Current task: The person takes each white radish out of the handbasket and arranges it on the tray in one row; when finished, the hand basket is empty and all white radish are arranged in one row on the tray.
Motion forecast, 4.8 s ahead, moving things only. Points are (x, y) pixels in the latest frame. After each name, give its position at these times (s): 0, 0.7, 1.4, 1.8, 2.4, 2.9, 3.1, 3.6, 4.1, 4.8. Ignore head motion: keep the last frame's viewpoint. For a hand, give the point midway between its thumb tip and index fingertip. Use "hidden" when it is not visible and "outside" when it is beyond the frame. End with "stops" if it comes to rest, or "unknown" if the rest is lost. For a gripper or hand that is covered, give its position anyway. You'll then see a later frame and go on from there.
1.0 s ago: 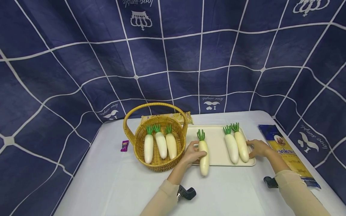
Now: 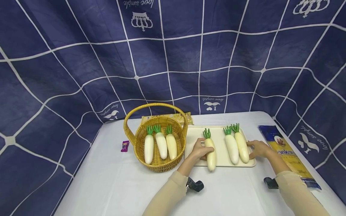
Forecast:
pale yellowish radish with green top: (210, 152) (215, 150) (218, 148) (220, 148) stops
left hand: (209, 146) (214, 144) (217, 144) (220, 143) (221, 143) (222, 143) (219, 143) (208, 140) (191, 141) (156, 140)

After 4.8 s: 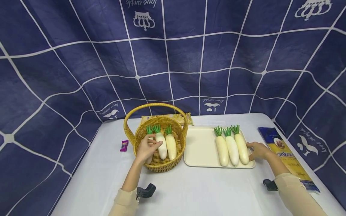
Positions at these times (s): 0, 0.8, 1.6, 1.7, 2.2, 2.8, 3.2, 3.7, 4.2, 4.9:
white radish with green top: (149, 149) (149, 149) (149, 149) (149, 149) (149, 148) (149, 148) (149, 148) (149, 148) (150, 144) (159, 142)
left hand: (156, 140) (148, 138) (146, 142) (146, 142) (146, 142) (147, 144) (147, 145) (146, 141) (147, 137) (156, 136)

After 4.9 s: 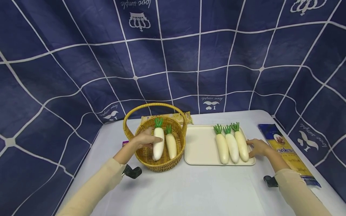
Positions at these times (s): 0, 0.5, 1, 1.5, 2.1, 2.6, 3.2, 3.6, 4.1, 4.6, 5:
white radish with green top: (158, 142) (165, 147) (172, 155) (184, 158) (194, 159) (201, 158) (205, 154) (207, 151) (209, 149) (210, 148) (211, 147)
left hand: (155, 135) (164, 140) (173, 147) (184, 150) (194, 152) (200, 151) (205, 148) (207, 146) (209, 146) stops

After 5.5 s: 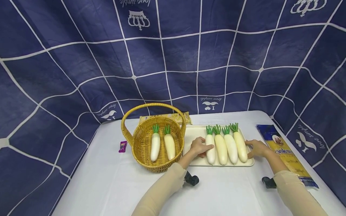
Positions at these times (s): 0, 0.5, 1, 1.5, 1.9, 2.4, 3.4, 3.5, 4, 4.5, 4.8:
left hand: (209, 145) (207, 144) (207, 148) (207, 148) (208, 149) (209, 149) (208, 150) (209, 150) (209, 150) (210, 149) (202, 146)

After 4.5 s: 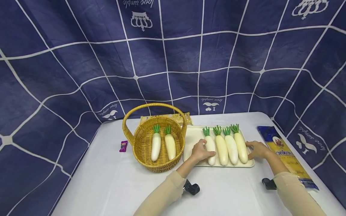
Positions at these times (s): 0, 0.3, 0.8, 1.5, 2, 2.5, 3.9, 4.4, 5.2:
left hand: (210, 149) (202, 147) (181, 146) (151, 141) (151, 143) (149, 145) (153, 146) (153, 144) (153, 137)

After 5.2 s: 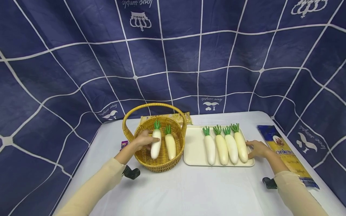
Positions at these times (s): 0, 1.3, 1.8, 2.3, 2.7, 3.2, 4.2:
white radish with green top: (156, 143) (164, 152) (171, 164) (185, 171) (195, 166) (198, 159) (202, 151)
left hand: (153, 137) (160, 146) (170, 157) (185, 164) (193, 160) (195, 154) (199, 146)

